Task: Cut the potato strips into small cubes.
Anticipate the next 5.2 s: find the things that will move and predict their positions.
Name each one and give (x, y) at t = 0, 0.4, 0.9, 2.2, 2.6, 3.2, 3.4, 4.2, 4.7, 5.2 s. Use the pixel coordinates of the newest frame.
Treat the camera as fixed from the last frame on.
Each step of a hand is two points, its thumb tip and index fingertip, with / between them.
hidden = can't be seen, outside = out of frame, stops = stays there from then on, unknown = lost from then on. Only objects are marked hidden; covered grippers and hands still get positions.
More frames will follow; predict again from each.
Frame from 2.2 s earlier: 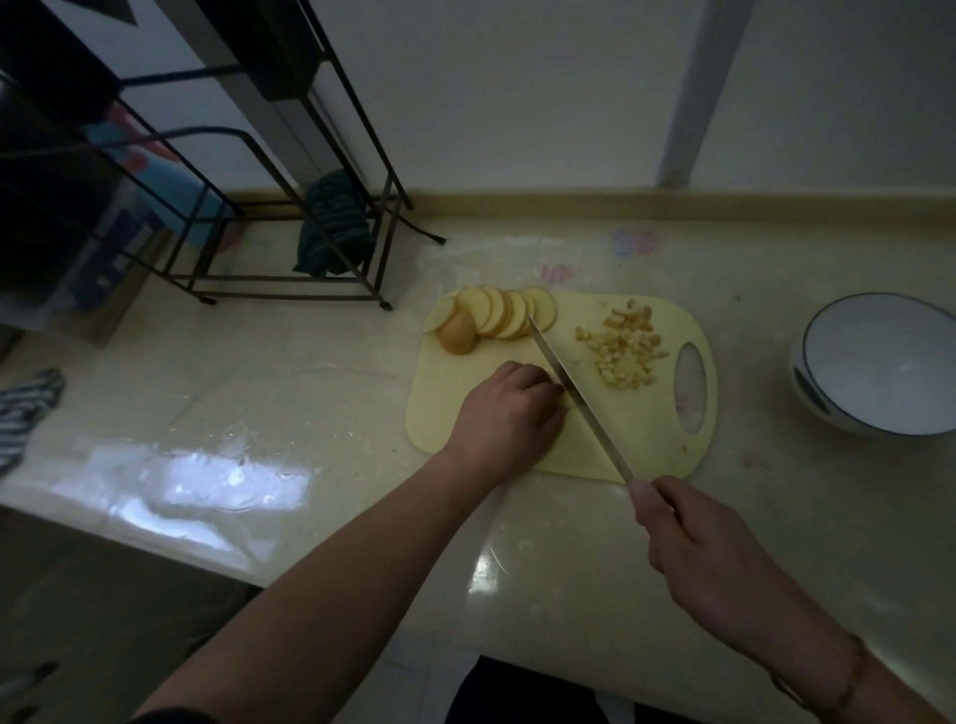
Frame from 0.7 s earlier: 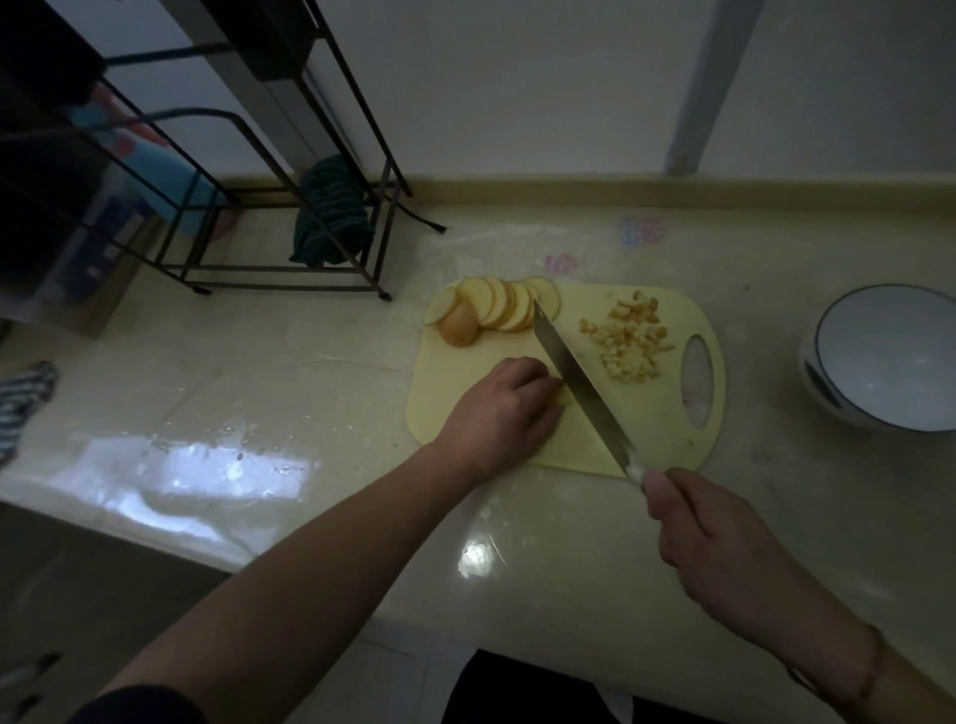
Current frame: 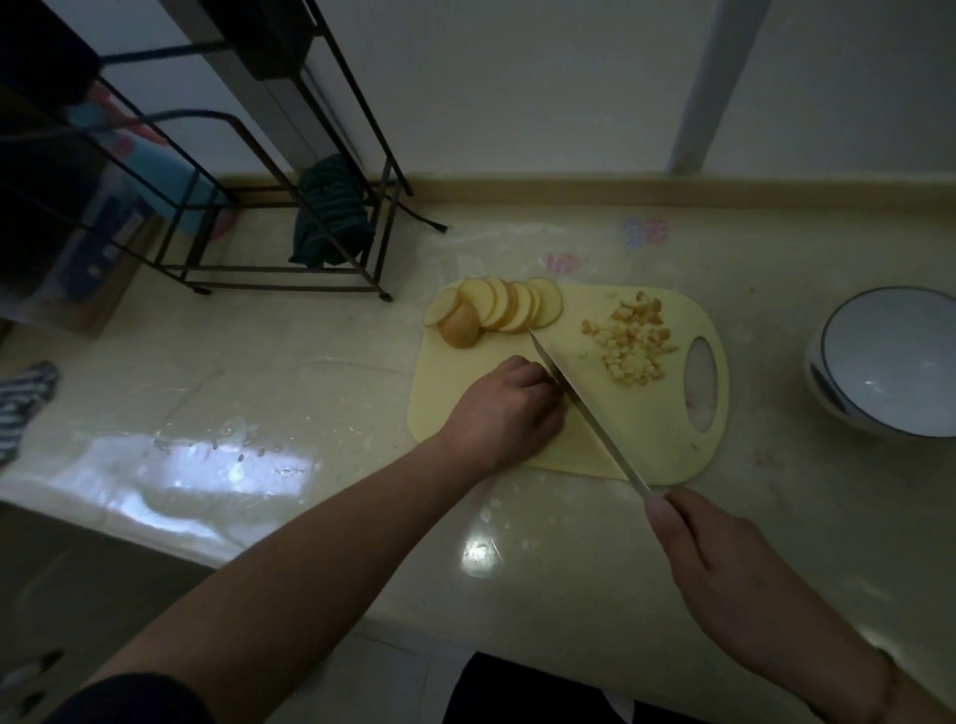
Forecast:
cleaver with dark red handle: (608, 442) (610, 414) (594, 419) (602, 413) (589, 427) (577, 410) (607, 409) (584, 429) (568, 405) (588, 405)
right hand: (662, 492)/(660, 545) (656, 456)/(668, 509) (646, 476)/(659, 529) (649, 465)/(664, 516) (642, 486)/(661, 535) (622, 454)/(642, 503) (654, 449)/(663, 500) (636, 491)/(656, 539) (612, 452)/(634, 496) (638, 449)/(654, 496)

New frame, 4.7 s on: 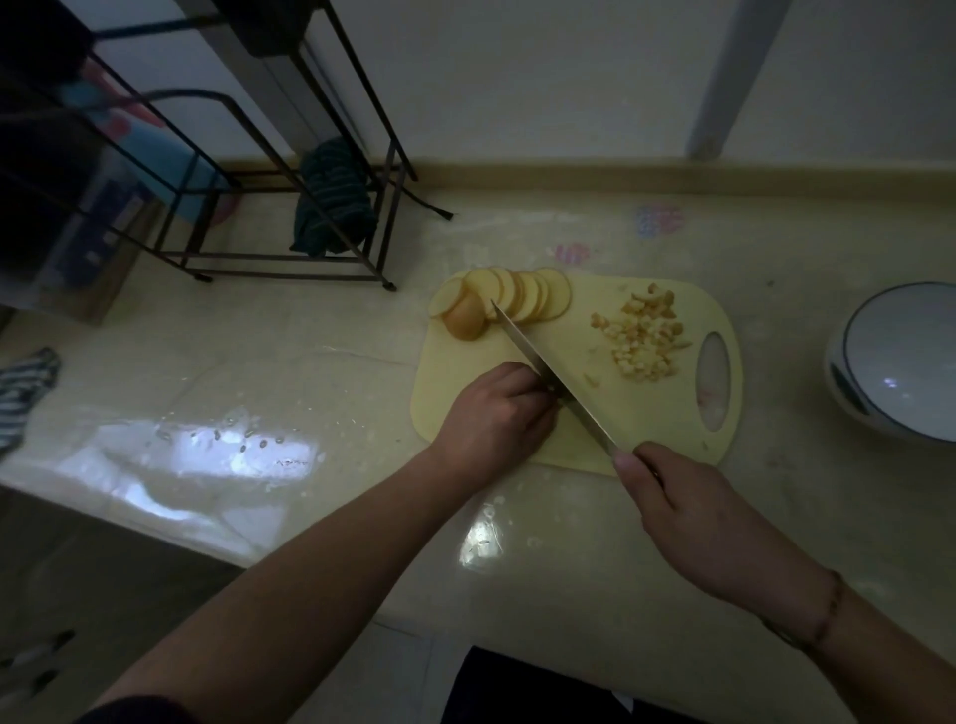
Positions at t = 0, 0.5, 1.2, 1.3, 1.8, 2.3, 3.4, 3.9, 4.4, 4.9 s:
cleaver with dark red handle: (577, 403) (597, 404) (587, 423) (578, 415) (602, 395) (572, 415) (566, 404) (566, 402) (578, 395) (590, 400)
left hand: (553, 399)/(551, 394) (552, 399)/(544, 396) (543, 408)/(538, 409) (543, 408)/(538, 410) (550, 405)/(544, 406) (537, 408)/(530, 409) (538, 409)/(531, 396) (544, 403)/(540, 394) (547, 404)/(539, 402) (547, 407)/(545, 390)
right hand: (622, 453)/(643, 498) (650, 451)/(664, 499) (639, 472)/(664, 521) (628, 463)/(652, 511) (657, 433)/(677, 479) (625, 455)/(650, 501) (614, 447)/(639, 491) (612, 444)/(640, 491) (629, 421)/(638, 467) (648, 433)/(667, 479)

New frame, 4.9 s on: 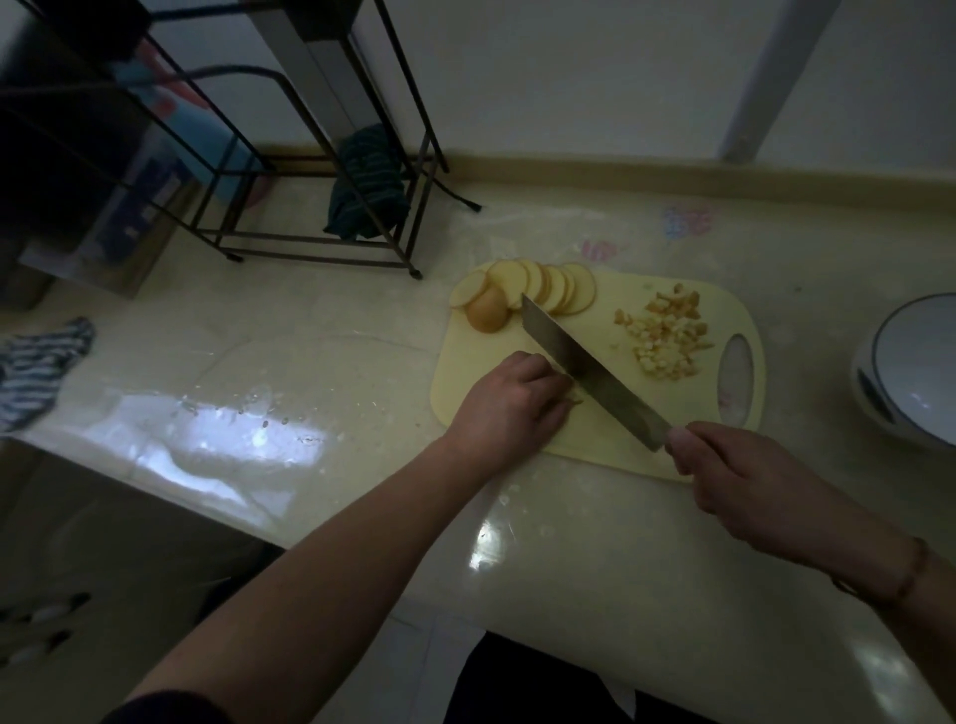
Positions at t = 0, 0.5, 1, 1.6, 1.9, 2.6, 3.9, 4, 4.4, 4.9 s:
cleaver with dark red handle: (612, 393) (603, 419) (595, 414) (621, 381) (598, 385) (595, 394) (668, 361) (670, 365) (675, 409) (689, 383)
bunch of potato strips: (572, 396) (556, 394) (566, 398) (567, 400) (573, 390) (571, 390) (613, 355) (611, 353) hidden hidden
left hand: (567, 399)/(565, 383) (544, 400)/(539, 396) (554, 402)/(559, 394) (563, 396)/(555, 399) (565, 391)/(559, 391) (559, 399)/(556, 398) (594, 361)/(603, 352) (587, 359)/(601, 347) (638, 405)/(628, 388) (716, 387)/(665, 357)
right hand: (671, 426)/(685, 475) (661, 471)/(673, 517) (657, 463)/(681, 511) (676, 408)/(684, 456) (660, 422)/(677, 462) (658, 425)/(684, 463) (740, 395)/(748, 440) (746, 401)/(758, 446) (711, 458)/(728, 438) (712, 424)/(725, 395)

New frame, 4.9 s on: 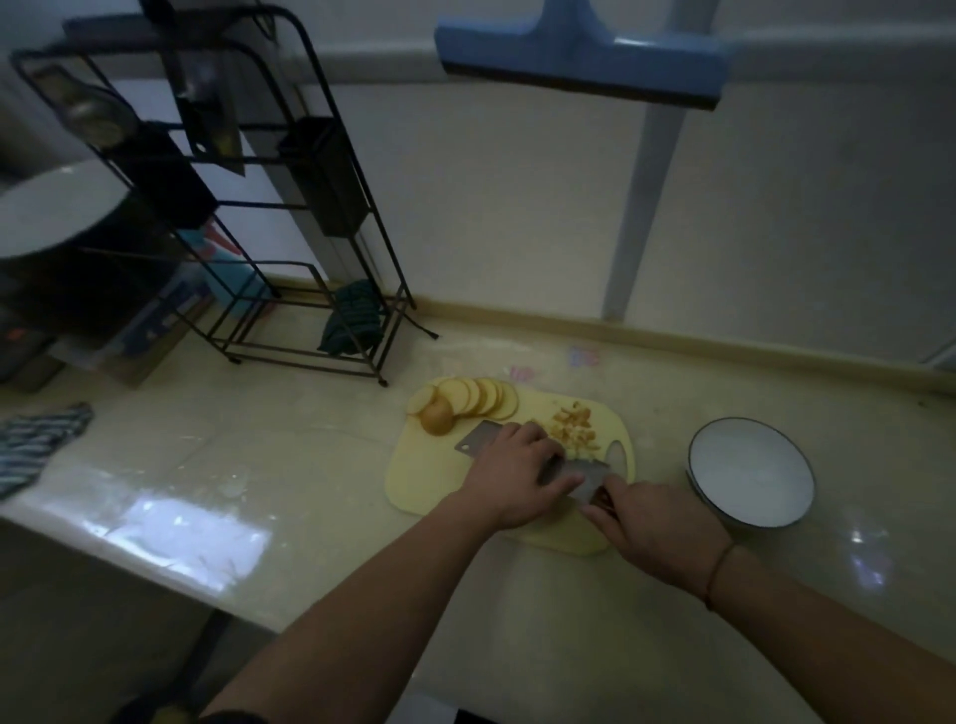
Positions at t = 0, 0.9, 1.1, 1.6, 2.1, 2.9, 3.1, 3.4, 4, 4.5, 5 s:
cleaver with dark red handle: (568, 472) (558, 465) (567, 470) (572, 477) (573, 478) (578, 503) (553, 524) (555, 511) (580, 473) (532, 502) (568, 490)
round potato slice: (506, 400) (506, 400) (506, 400) (506, 400) (506, 400) (508, 404) (507, 400) (505, 392) (493, 451) (476, 479) (498, 478)
left hand: (581, 474)/(559, 454) (597, 467)/(591, 456) (580, 460)/(575, 447) (560, 475)/(548, 443) (576, 472)/(568, 447) (504, 419)/(509, 385) (507, 415)/(516, 374) (509, 406)/(516, 366) (501, 475)/(498, 429) (488, 500)/(476, 457) (507, 499)/(496, 454)
right hand: (579, 501)/(595, 482) (581, 498)/(593, 469) (582, 504)/(598, 478) (586, 511)/(599, 483) (596, 523)/(631, 520) (609, 529)/(606, 593) (595, 543)/(589, 607) (602, 535)/(596, 586) (607, 516)/(594, 557) (568, 541)/(563, 583) (598, 533)/(589, 574)

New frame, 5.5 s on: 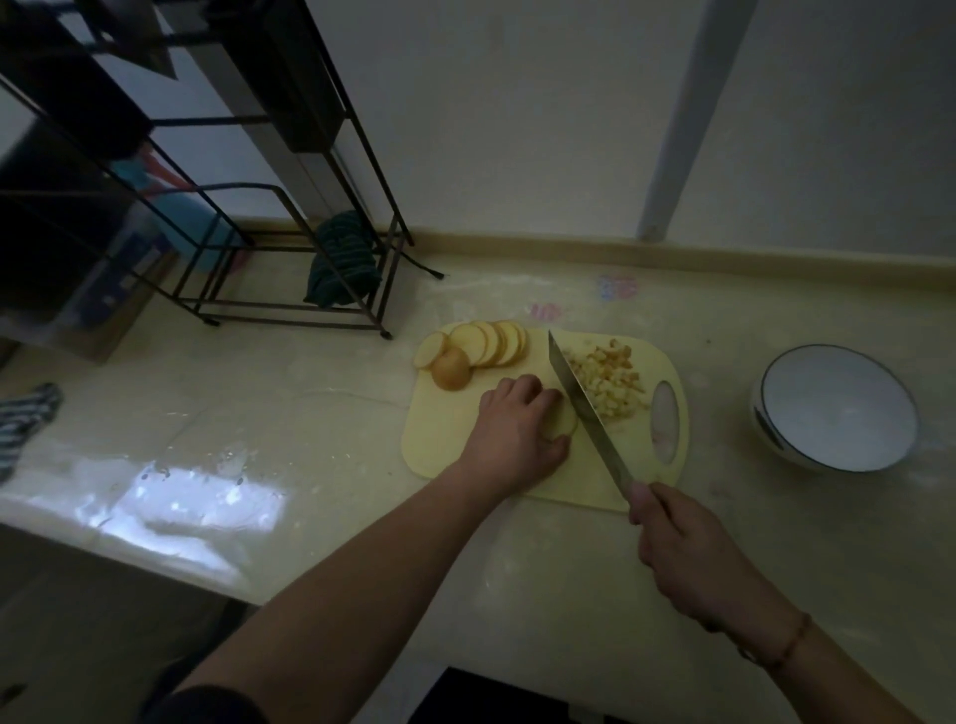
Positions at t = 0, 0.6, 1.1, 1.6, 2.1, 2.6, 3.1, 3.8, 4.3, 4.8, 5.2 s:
cleaver with dark red handle: (599, 433) (595, 457) (594, 459) (594, 453) (600, 449) (607, 464) (602, 455) (594, 444) (594, 472) (583, 448) (589, 448)
round potato slice: (554, 415) (561, 429) (562, 433) (563, 431) (564, 431) hidden hidden (552, 423) stops
left hand: (565, 441)/(550, 395) (555, 450)/(551, 427) (554, 448)/(556, 425) (552, 452)/(557, 425) (557, 447)/(558, 425) (559, 443)/(557, 428) (560, 440)/(562, 425) (544, 448)/(541, 432) stops
right hand: (634, 481)/(638, 527) (633, 509)/(644, 557) (633, 512)/(637, 553) (630, 502)/(645, 549) (645, 498)/(652, 545) (651, 516)/(660, 565) (642, 506)/(641, 548) (641, 497)/(646, 546) (636, 531)/(648, 574) (619, 492)/(627, 536) (632, 500)/(635, 546)

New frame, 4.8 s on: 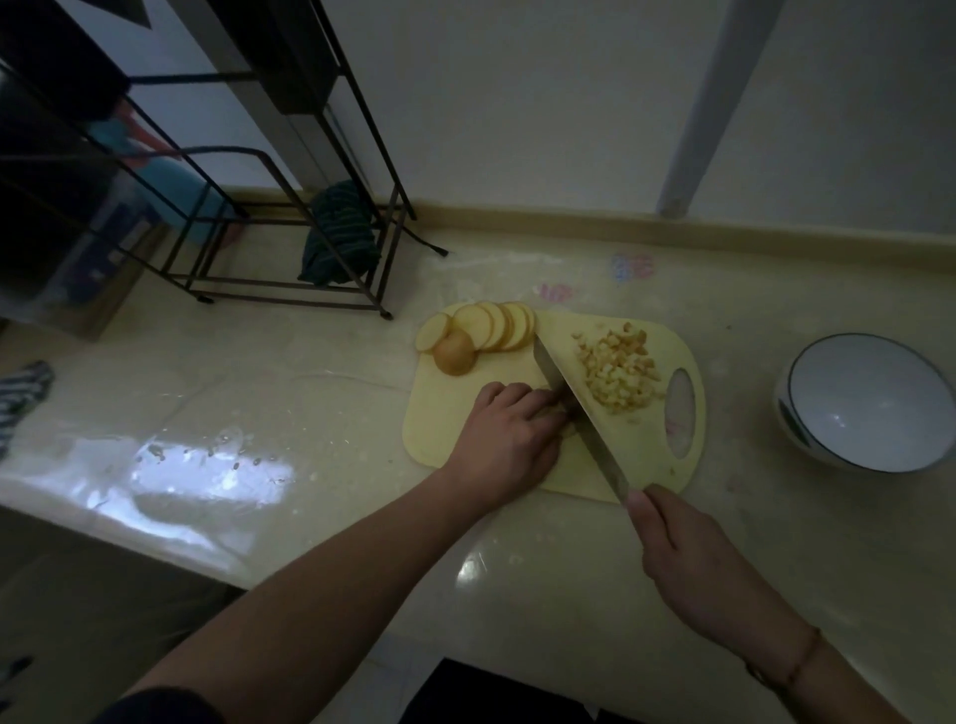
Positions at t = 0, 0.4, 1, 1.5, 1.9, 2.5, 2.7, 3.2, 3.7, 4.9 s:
cleaver with dark red handle: (595, 442) (601, 443) (602, 468) (597, 438) (589, 445) (581, 449) (580, 436) (574, 443) (563, 441) (565, 458)
left hand: (555, 439)/(559, 417) (554, 436)/(553, 421) (553, 435)/(550, 422) (555, 435)/(554, 426) (551, 433)/(546, 428) (550, 433)/(549, 434) (552, 429)/(548, 435) (543, 432)/(536, 437) stops
right hand: (633, 491)/(639, 535) (648, 501)/(648, 547) (648, 536)/(656, 574) (648, 484)/(646, 537) (633, 501)/(643, 549) (620, 504)/(623, 545) (622, 483)/(627, 529) (621, 495)/(633, 549) (595, 495)/(601, 531) (601, 516)/(602, 551)

